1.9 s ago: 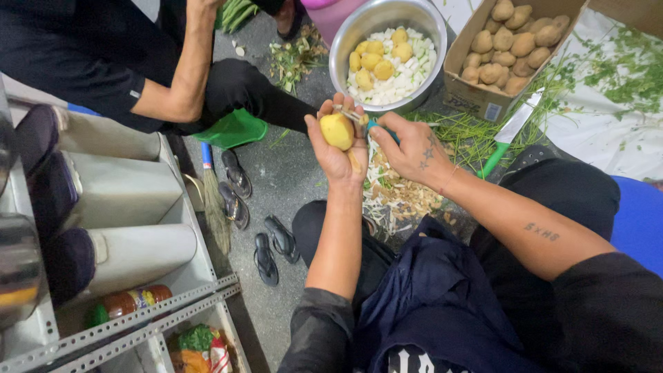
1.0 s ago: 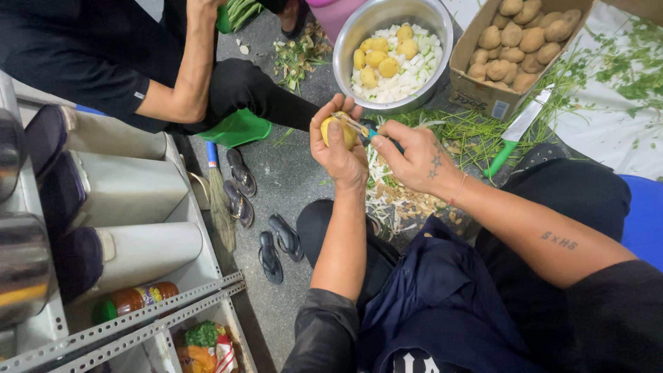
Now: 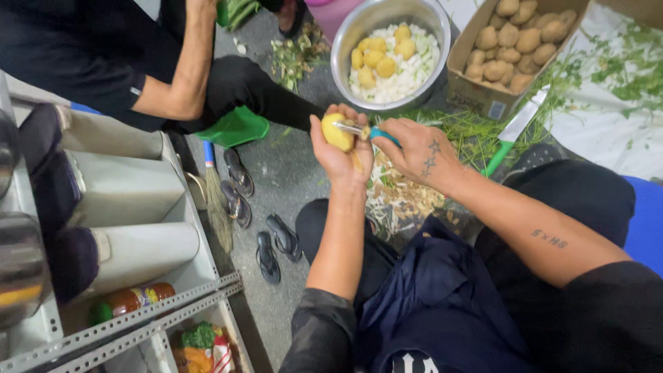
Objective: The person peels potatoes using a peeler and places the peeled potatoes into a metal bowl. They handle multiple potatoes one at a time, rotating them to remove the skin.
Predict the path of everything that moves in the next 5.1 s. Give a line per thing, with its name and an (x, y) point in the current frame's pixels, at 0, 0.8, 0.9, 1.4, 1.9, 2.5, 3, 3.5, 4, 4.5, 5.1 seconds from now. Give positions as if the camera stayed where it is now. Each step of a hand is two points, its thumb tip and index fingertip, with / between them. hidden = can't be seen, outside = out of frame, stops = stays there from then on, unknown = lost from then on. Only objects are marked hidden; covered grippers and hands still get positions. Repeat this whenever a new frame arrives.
teal-handled peeler: (369, 132) (361, 130) (365, 119) (362, 138) (366, 118) (362, 128) (378, 110) (363, 132) (367, 124) (373, 130) (375, 128)
yellow peeled potato: (337, 131) (339, 130) (343, 134) (327, 129) (343, 134) (334, 134) (334, 127) (338, 130) (340, 131) (340, 134) (349, 138)
left hand: (309, 113)/(332, 104) (313, 119)/(336, 109) (315, 122)/(340, 109) (302, 116)/(320, 107) (318, 122)/(341, 107) (308, 115)/(330, 108) (304, 118)/(325, 107) (312, 112)/(330, 109) (310, 117)/(333, 109) (311, 117)/(339, 110) (343, 139)/(348, 104)
right hand: (375, 141)/(382, 129) (369, 140)/(378, 132) (372, 130)/(375, 117) (371, 147)/(378, 141) (374, 128)/(378, 120) (371, 135)/(379, 130) (386, 118)/(392, 116) (372, 141)/(383, 135) (376, 132)/(382, 126) (381, 139)/(390, 135) (383, 134)/(388, 136)

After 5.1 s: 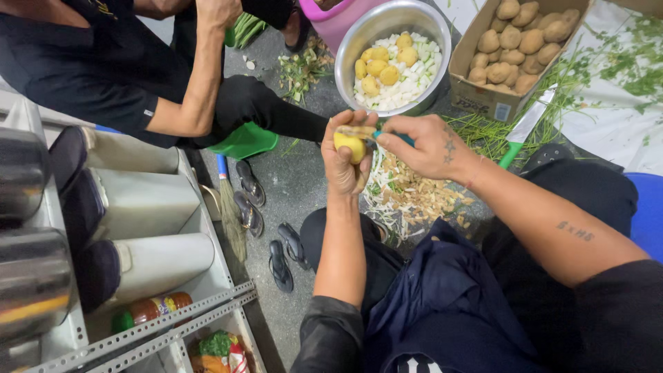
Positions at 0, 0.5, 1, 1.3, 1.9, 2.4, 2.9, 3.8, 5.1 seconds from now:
teal-handled peeler: (375, 136) (378, 143) (373, 129) (372, 131) (380, 118) (391, 108) (389, 103) (369, 141) (359, 127)
yellow peeled potato: (349, 146) (350, 150) (348, 147) (333, 145) (332, 123) (352, 129) (339, 141) (340, 137) (343, 135)
left hand: (343, 147)/(348, 113) (350, 153)/(356, 128) (344, 144)/(353, 115) (312, 139)/(333, 111) (316, 127)/(328, 109) (330, 129)/(339, 115) (322, 137)/(350, 127) (317, 134)/(341, 118) (320, 131)/(336, 112)
right hand: (382, 141)/(388, 142) (388, 149)/(385, 144) (380, 138)/(384, 126) (379, 137)/(382, 132) (387, 124)/(390, 123) (394, 116)/(398, 110) (397, 108)/(400, 108) (376, 148)/(385, 142) (365, 135)/(376, 134)

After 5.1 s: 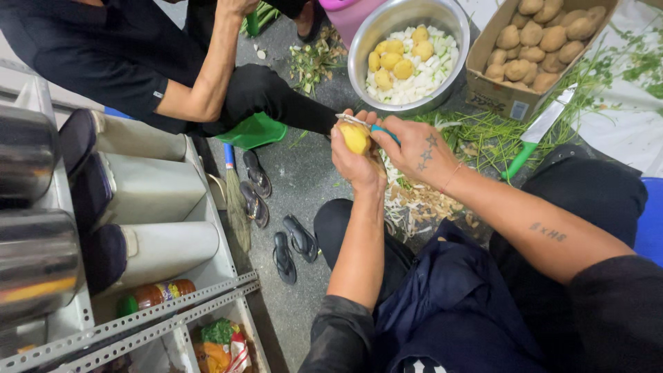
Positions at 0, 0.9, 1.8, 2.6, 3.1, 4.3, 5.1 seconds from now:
teal-handled peeler: (370, 127) (366, 151) (370, 143) (377, 131) (377, 134) (377, 128) (381, 135)
yellow peeled potato: (353, 136) (334, 142) (336, 140) (349, 141) (358, 145) stops
left hand: (331, 131)/(347, 113) (305, 141)/(327, 120) (310, 134)/(331, 117) (320, 130)/(340, 108) (327, 132)/(349, 115) (327, 134)/(362, 113) (320, 142)/(349, 109)
right hand: (376, 136)/(386, 135) (373, 161)/(388, 156) (377, 151)/(388, 147) (384, 139)/(389, 137) (383, 143)/(394, 139) (385, 136)/(392, 135) (387, 144)/(398, 139)

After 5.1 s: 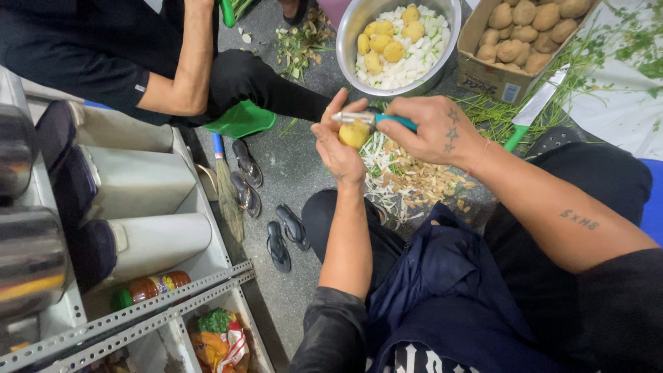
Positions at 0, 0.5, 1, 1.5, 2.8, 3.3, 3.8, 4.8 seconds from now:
teal-handled peeler: (375, 119) (372, 122) (380, 111) (376, 122) (375, 125) (375, 126) (381, 140) (396, 94)
yellow peeled potato: (353, 133) (349, 132) (349, 136) (345, 134) (350, 151) (353, 152) (353, 161) (362, 116)
left hand: (312, 128)/(341, 92) (318, 131)/(328, 95) (313, 125)/(330, 105) (311, 116)/(334, 107) (303, 127)/(353, 99) (304, 127)/(353, 99) (308, 157)/(337, 92) (343, 110)/(357, 102)
right hand: (382, 128)/(393, 123) (378, 131)/(390, 127) (386, 116)/(396, 117) (383, 129)/(394, 126) (381, 134)/(390, 128) (382, 135)/(393, 127) (391, 145)/(396, 144) (403, 102)/(410, 100)

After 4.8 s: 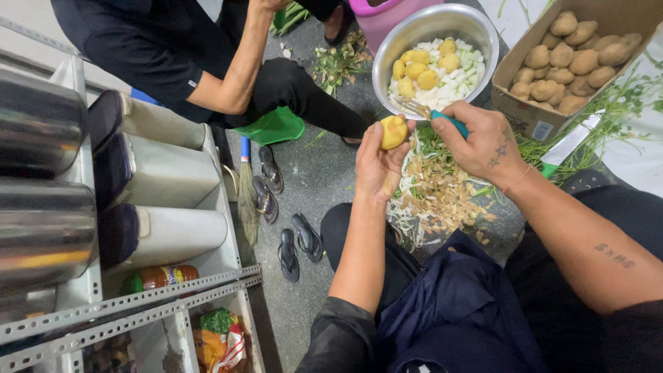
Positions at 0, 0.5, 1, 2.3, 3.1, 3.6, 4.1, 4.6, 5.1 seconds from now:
teal-handled peeler: (430, 113) (417, 127) (413, 133) (412, 147) (433, 116) (522, 45) (508, 68) (537, 68) (486, 114)
yellow peeled potato: (392, 132) (377, 135) (382, 147) (368, 152) (390, 131) (409, 109) (404, 97) (370, 94) (472, 52)
left hand: (374, 124)/(388, 118) (375, 137)/(372, 112) (384, 144)/(377, 120) (372, 161)/(365, 103) (374, 124)/(385, 119) (387, 113)/(391, 111) (380, 111)/(380, 106) (382, 110)/(337, 109) (440, 130)/(435, 103)
right hand: (436, 122)/(442, 120) (424, 134)/(431, 132) (419, 141)/(427, 141) (418, 155)/(425, 151) (437, 123)/(441, 117) (517, 62)/(525, 62) (503, 81)/(517, 73) (531, 77)/(541, 69) (485, 125)/(488, 116)

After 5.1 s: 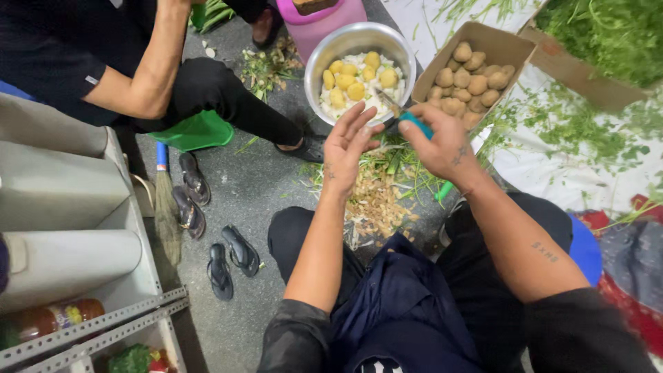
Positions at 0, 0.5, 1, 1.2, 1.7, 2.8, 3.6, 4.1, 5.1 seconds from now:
teal-handled peeler: (403, 114) (461, 79) (551, 45) (521, 51) hidden (486, 85) (454, 99) (430, 109) (365, 122)
brown unpeeled potato: hidden hidden hidden hidden hidden hidden hidden (383, 110) (333, 149)
left hand: (364, 129)/(359, 105) (369, 135)/(368, 131) (377, 140)/(376, 136) (383, 144)/(380, 134) (380, 155)/(376, 144) (387, 147)/(385, 132) (386, 140)/(383, 126) (365, 117)/(347, 89) (307, 138)/(339, 129)
right hand: (402, 124)/(404, 116) (453, 89)/(455, 75) (551, 60)/(561, 48) (527, 64)/(532, 53) (484, 89)/(490, 87) (487, 85)/(497, 84) (485, 106)/(483, 100) (451, 109)/(440, 107) (360, 139)/(371, 133)

